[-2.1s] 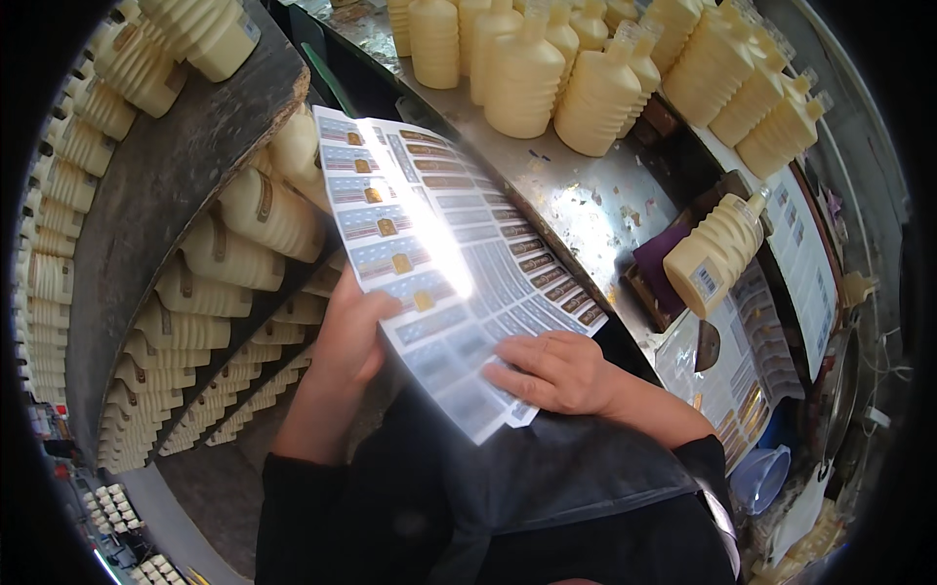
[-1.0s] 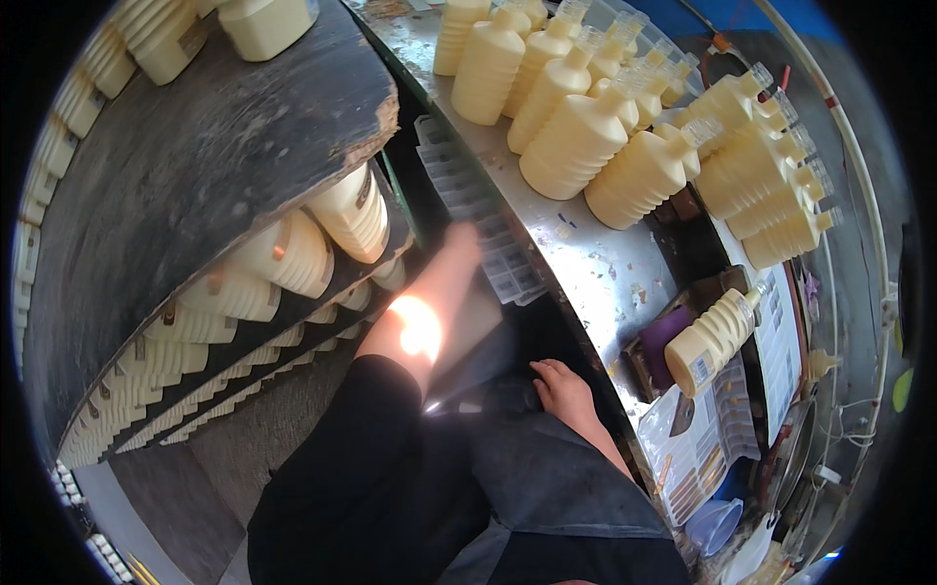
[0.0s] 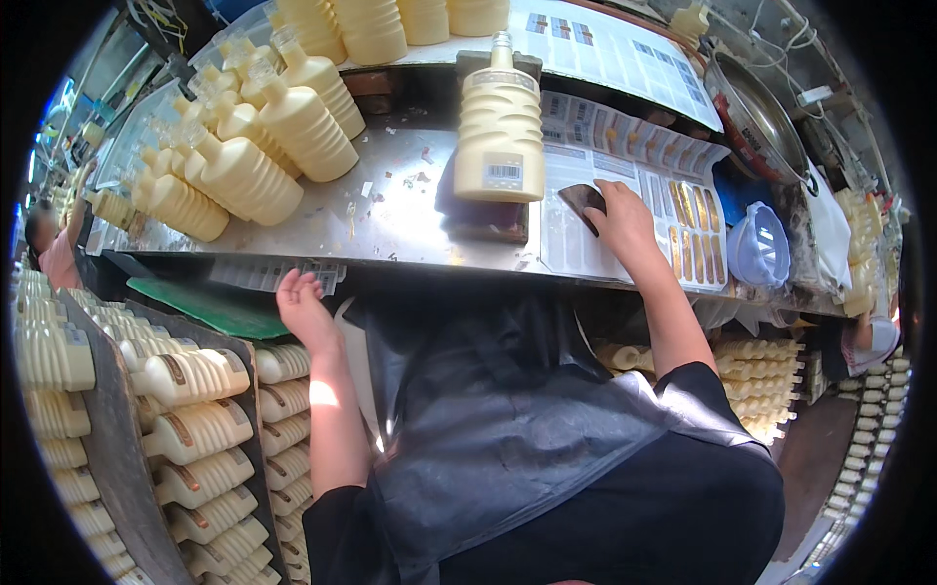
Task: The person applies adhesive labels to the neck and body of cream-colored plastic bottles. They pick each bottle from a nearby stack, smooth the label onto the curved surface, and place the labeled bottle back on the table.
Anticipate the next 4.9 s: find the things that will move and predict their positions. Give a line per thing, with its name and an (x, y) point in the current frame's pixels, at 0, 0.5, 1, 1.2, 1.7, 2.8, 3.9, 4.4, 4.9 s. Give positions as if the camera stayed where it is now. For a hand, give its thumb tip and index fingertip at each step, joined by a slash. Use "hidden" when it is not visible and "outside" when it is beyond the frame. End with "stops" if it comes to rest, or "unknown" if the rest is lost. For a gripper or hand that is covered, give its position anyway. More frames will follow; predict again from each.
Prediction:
brown scraper card: (584, 203) (589, 170) (532, 99) (550, 111) (494, 81) (562, 180) (551, 115) (532, 195) (518, 171)
left hand: (305, 283)/(297, 270) (435, 121)/(429, 111) (467, 84)/(486, 98) (472, 82)/(492, 96) (455, 87)/(495, 89) (474, 77)/(502, 91) (486, 87)/(485, 93) (488, 175)/(454, 145) (492, 180)/(455, 143)
right hand: (591, 211)/(598, 184) (595, 157)/(596, 152) (545, 94)/(545, 77) (561, 95)/(561, 85) (499, 110)/(482, 84) (533, 120)/(547, 121) (552, 96)/(562, 98) (541, 184)/(547, 165) (535, 167)/(534, 144)

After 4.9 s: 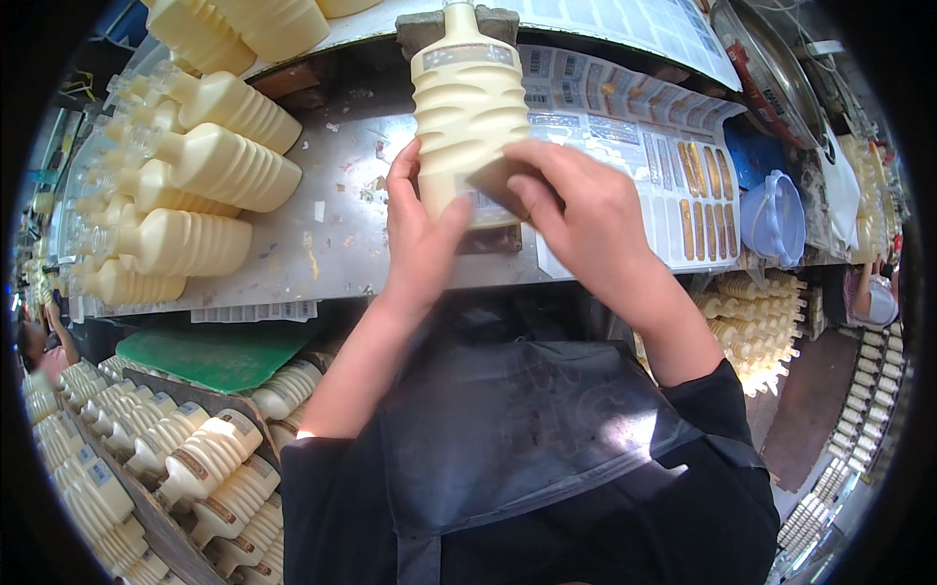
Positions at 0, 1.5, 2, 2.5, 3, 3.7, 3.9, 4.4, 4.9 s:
brown scraper card: (502, 183) (588, 226) (592, 222) (778, 105) (777, 93) (776, 77) (775, 78) (768, 79) (760, 129)
left hand: (469, 193)/(413, 139) (488, 212)/(447, 151) (485, 216)/(450, 149) (456, 173)/(395, 109) (454, 192)/(388, 126) (454, 193)/(396, 131) (451, 192)/(390, 132) (451, 188)/(399, 123) (455, 183)/(406, 117)
right hand: (525, 176)/(521, 146) (566, 149)/(543, 138) (569, 166)/(548, 152) (790, 79)/(787, 65) (757, 88)/(761, 89) (761, 34)/(769, 53) (763, 83)/(766, 96) outside/(728, 23) (722, 65)/(711, 86)

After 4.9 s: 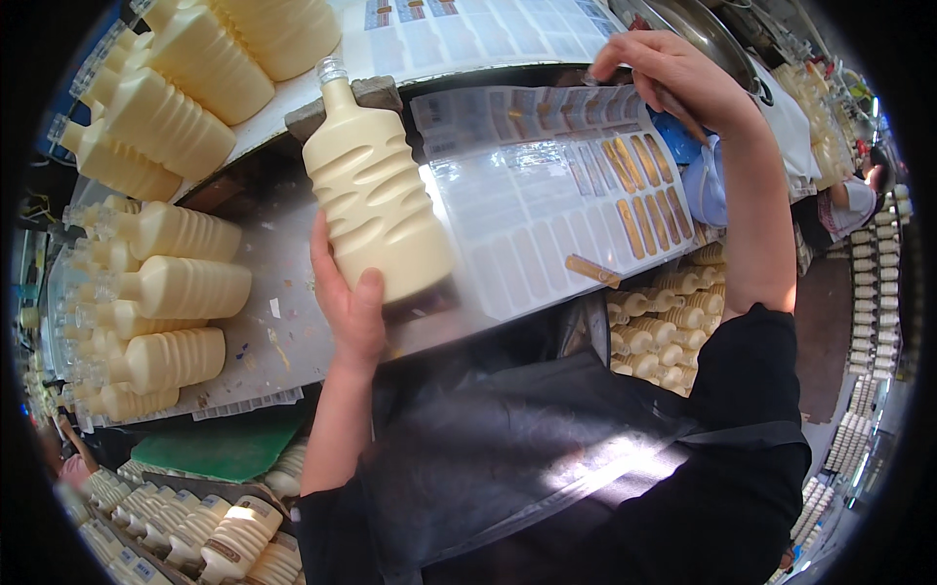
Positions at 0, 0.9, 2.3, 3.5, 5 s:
brown scraper card: (675, 108) (589, 204) (627, 319) (448, 198) (451, 189)
gold strip label: (593, 271) (593, 271) (602, 275) (361, 143) (361, 144)
left hand: (375, 268)/(323, 209) (387, 274)/(328, 214) (373, 266)/(325, 214) (325, 138)/(335, 134) (334, 139)/(330, 125)
right hand: (617, 55)/(614, 79) (547, 151)/(547, 147) (621, 275)/(618, 285) (388, 128)/(408, 137) (392, 112)/(393, 115)

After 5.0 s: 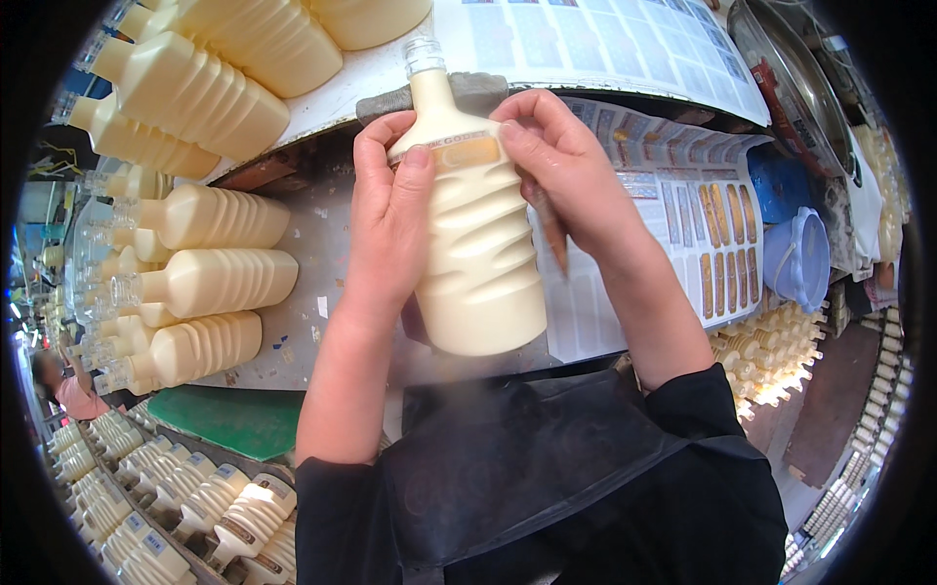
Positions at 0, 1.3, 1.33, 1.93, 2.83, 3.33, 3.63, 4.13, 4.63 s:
brown scraper card: (552, 230) (544, 235) (543, 235) (555, 226) (548, 235) (545, 234) (548, 235) (571, 241) (570, 234)
gold strip label: (451, 152) (452, 153) (453, 152) (453, 154) (448, 156) (453, 156) (451, 156) (480, 151) (494, 149)
left hand: (419, 143)/(412, 118) (438, 144)/(411, 122) (438, 144)/(411, 123) (437, 141)/(411, 121) (347, 156)/(414, 129) (394, 141)/(419, 137) (382, 144)/(418, 133) (477, 214)/(425, 144) (494, 213)/(411, 142)
right hand: (496, 121)/(493, 120) (497, 122)/(492, 123) (494, 124)/(492, 123) (501, 120)/(492, 119) (500, 119)/(481, 119) (489, 134)/(486, 127) (491, 136)/(490, 128) (514, 146)/(518, 119) (519, 136)/(509, 120)

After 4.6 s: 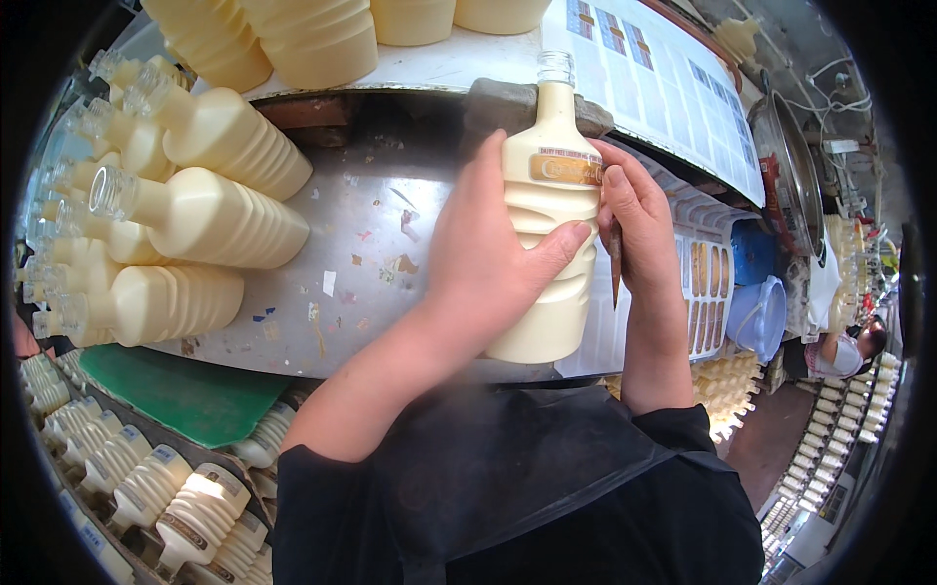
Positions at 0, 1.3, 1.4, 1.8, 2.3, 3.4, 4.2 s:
brown scraper card: (615, 260) (601, 259) (602, 258) (603, 258) (619, 273) (596, 257) (597, 267)
gold strip label: (567, 168) (545, 170) (545, 169) (548, 169) (547, 167) (541, 164) (536, 164)
left hand: (562, 226)/(496, 136) (481, 140)/(498, 135) (494, 149)/(488, 132) (498, 168)/(467, 132) (550, 241)/(473, 155) (536, 152)/(505, 118) (528, 149)/(505, 116)
right hand: (603, 166)/(579, 147) (568, 165)/(576, 150) (569, 165)/(577, 150) (571, 166)/(578, 148) (604, 182)/(578, 170) (574, 147)/(567, 147) (591, 170)/(567, 146)

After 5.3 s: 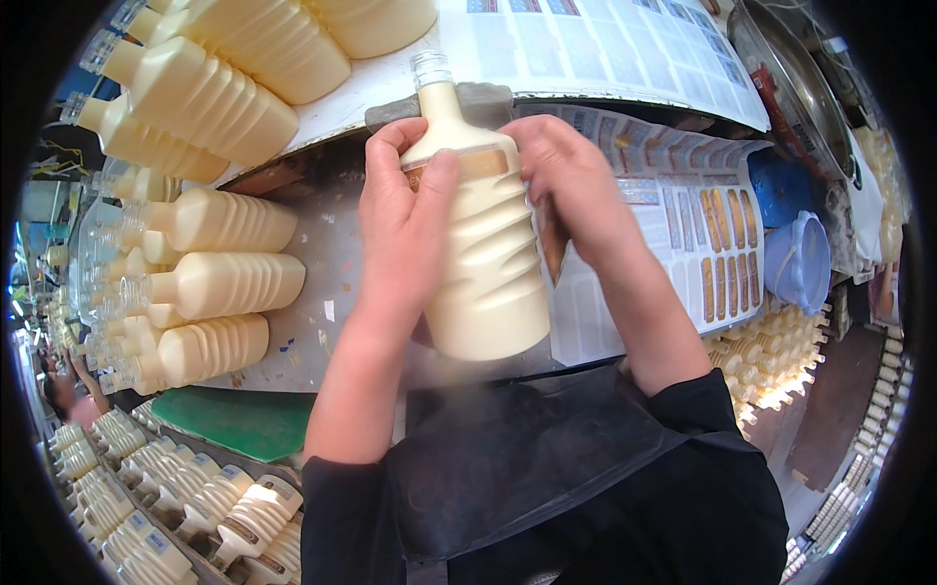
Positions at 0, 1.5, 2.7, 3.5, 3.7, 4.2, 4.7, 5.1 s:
brown scraper card: (552, 237) (546, 232) (434, 184) (409, 193) (439, 172) (507, 131) (510, 119) (511, 112)
gold strip label: (460, 165) (462, 167) (487, 153) (475, 158) (472, 166) (459, 168) (467, 165) (458, 168)
left hand: (443, 151)/(418, 130) (403, 146)/(441, 136) (398, 163)/(431, 134) (354, 171)/(433, 132) (350, 174)/(431, 132) (421, 154)/(435, 133) (428, 144)/(430, 138) (413, 155)/(430, 145)
right hand: (527, 126)/(507, 131) (498, 137)/(485, 145) (472, 234)/(446, 206) (443, 244)/(404, 218) (432, 258)/(395, 238) (508, 128)/(518, 80) (515, 116)/(524, 77) (528, 114)/(534, 70)

